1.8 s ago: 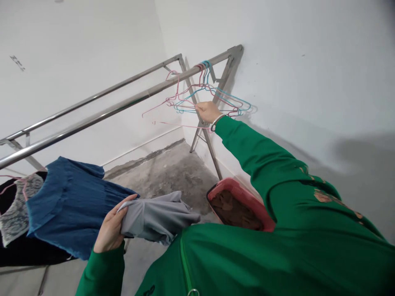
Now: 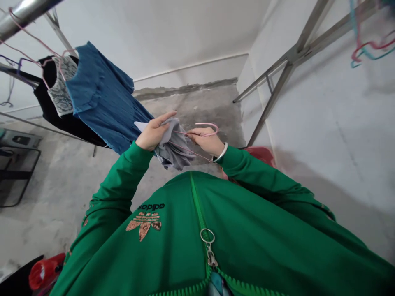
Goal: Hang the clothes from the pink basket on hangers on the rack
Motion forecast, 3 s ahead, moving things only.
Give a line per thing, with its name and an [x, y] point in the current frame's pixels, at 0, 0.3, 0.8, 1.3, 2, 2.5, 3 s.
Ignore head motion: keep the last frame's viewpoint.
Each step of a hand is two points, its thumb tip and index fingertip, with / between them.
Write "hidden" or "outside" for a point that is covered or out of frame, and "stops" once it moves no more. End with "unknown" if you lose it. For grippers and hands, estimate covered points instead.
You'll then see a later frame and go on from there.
light gray shirt: [172, 145] [166, 138] [160, 136] [171, 139] [186, 138] [180, 137] [171, 134]
pink wire hanger: [193, 141] [207, 135] [216, 141] [189, 139] [207, 102] [227, 79] [181, 87]
left hand: [174, 124]/[175, 113] [142, 109]/[143, 99] [142, 108]/[143, 95] [169, 119]/[173, 108] [169, 112]/[176, 109] [175, 103]/[183, 100] [144, 110]/[152, 103]
right hand: [187, 136]/[184, 139] [205, 129]/[204, 132] [217, 135]/[214, 138] [187, 136]/[185, 140] [219, 123]/[221, 125] [184, 167]/[195, 159] [216, 138]/[218, 143]

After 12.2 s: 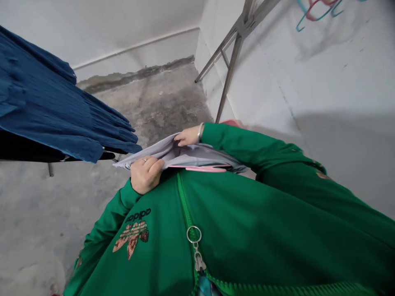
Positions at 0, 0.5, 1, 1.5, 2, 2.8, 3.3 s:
light gray shirt: [185, 155] [168, 155] [172, 153] [173, 148] [184, 134] [167, 118] [174, 125]
pink wire hanger: [191, 169] [179, 155] [176, 153] [174, 146] [189, 115] [152, 81] [117, 76]
left hand: [160, 165]/[166, 165] [151, 159]/[152, 155] [146, 164]/[143, 167] [128, 150]/[125, 146] [156, 123]/[151, 105] [110, 89]/[118, 90] [82, 78]/[81, 66]
right hand: [180, 146]/[175, 144] [200, 155]/[205, 166] [206, 143]/[215, 153] [216, 132]/[224, 146] [180, 52]/[197, 83] [224, 92]/[217, 88] [213, 89]/[208, 91]

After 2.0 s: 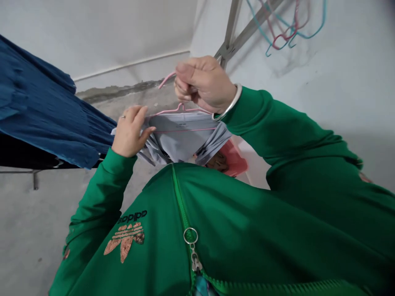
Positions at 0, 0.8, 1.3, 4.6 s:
light gray shirt: [179, 140] [164, 126] [176, 131] [75, 117]
pink wire hanger: [182, 117] [151, 91] [130, 87] hidden
olive-brown garment: [217, 162] [217, 162] hidden [214, 153]
left hand: [152, 127]/[148, 111] [111, 95]/[117, 96] [85, 84]/[85, 75] [177, 181]/[178, 182]
right hand: [174, 64]/[188, 89] [213, 100]/[207, 97] [202, 94]/[198, 97] [219, 145]/[217, 144]

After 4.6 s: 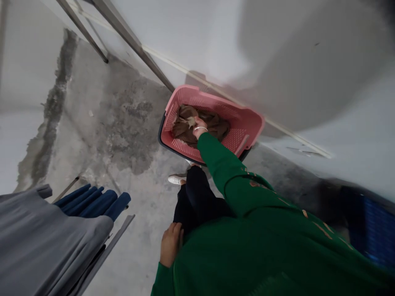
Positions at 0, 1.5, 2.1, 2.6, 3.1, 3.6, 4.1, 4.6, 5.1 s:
olive-brown garment: [196, 125] outside outside outside outside outside [62, 286] outside outside
left hand: [179, 230]/[182, 225] outside outside outside outside outside outside outside unknown

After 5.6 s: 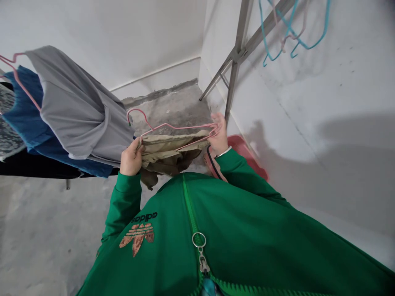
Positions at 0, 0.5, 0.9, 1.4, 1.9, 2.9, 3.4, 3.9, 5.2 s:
olive-brown garment: [172, 153] [169, 157] [168, 155] [169, 159] [166, 156] [175, 152] [181, 148] [184, 149] [176, 151]
pale pink wire hanger: [159, 134] [159, 138] [157, 137] [157, 142] [144, 146] [173, 135] [192, 125] [196, 127] [167, 130]
left hand: [141, 146]/[142, 136] [141, 146]/[146, 140] [140, 143]/[144, 141] [139, 144]/[141, 148] [142, 146]/[144, 148] [137, 153]/[139, 138] [138, 150]/[136, 140] [135, 150]/[138, 145] [149, 138]/[150, 133]
right hand: [204, 133]/[215, 113] [203, 143]/[199, 125] [206, 139]/[201, 122] [202, 145]/[199, 138] [210, 141]/[206, 135] [200, 138]/[197, 138] [215, 133]/[213, 136] [220, 134]/[218, 138] [216, 143]/[213, 143]

